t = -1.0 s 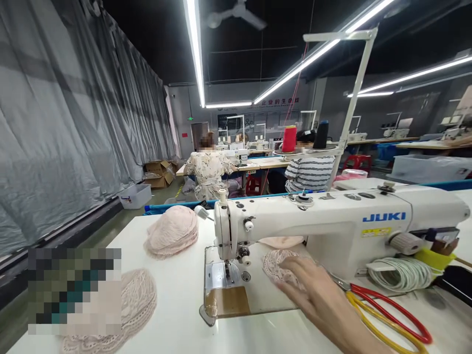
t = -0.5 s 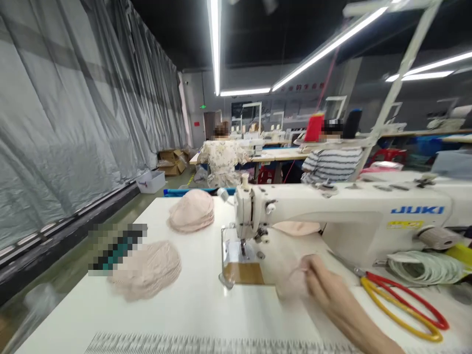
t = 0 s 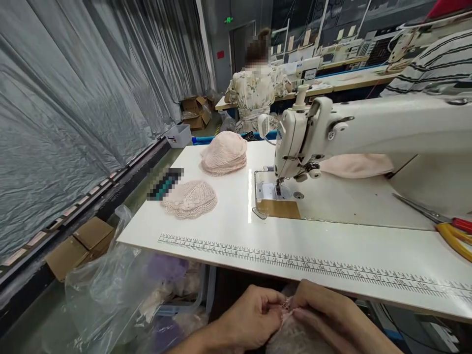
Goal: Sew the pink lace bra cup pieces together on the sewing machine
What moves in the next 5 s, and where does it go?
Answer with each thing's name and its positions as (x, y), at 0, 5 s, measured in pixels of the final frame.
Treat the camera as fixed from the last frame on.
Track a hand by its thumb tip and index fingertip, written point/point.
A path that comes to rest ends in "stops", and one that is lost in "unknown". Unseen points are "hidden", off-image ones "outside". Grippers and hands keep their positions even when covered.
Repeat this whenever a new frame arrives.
pink lace bra cup piece: (291, 329) (295, 341)
left hand: (300, 317)/(302, 331) (274, 334)/(272, 324)

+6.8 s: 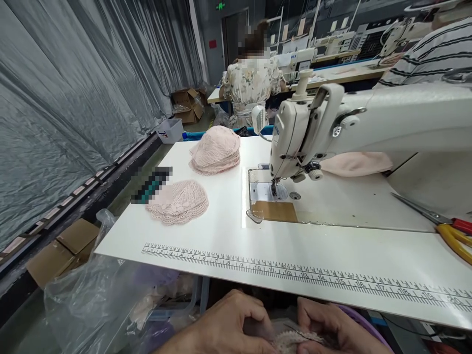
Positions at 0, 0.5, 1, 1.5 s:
pink lace bra cup piece: (291, 338) outside outside outside
left hand: outside/(276, 351) outside outside outside

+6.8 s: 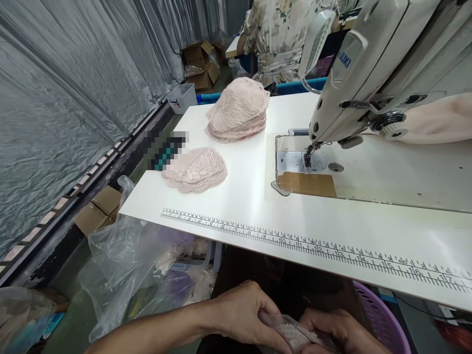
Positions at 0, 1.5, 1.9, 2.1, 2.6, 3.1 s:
left hand: outside/(269, 344) outside/(276, 343) (293, 346)/(274, 335) (297, 349)/(277, 337) outside/(287, 333) outside/(286, 325)

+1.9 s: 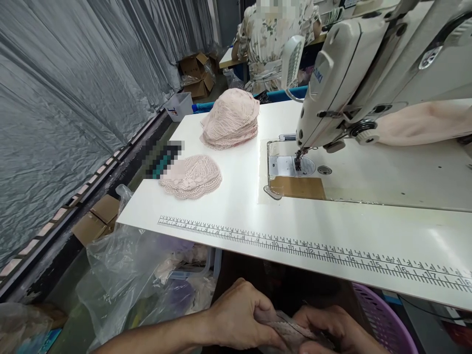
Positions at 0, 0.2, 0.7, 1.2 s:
left hand: (290, 351)/(271, 341) outside/(274, 343) outside/(284, 338) outside/(283, 330)

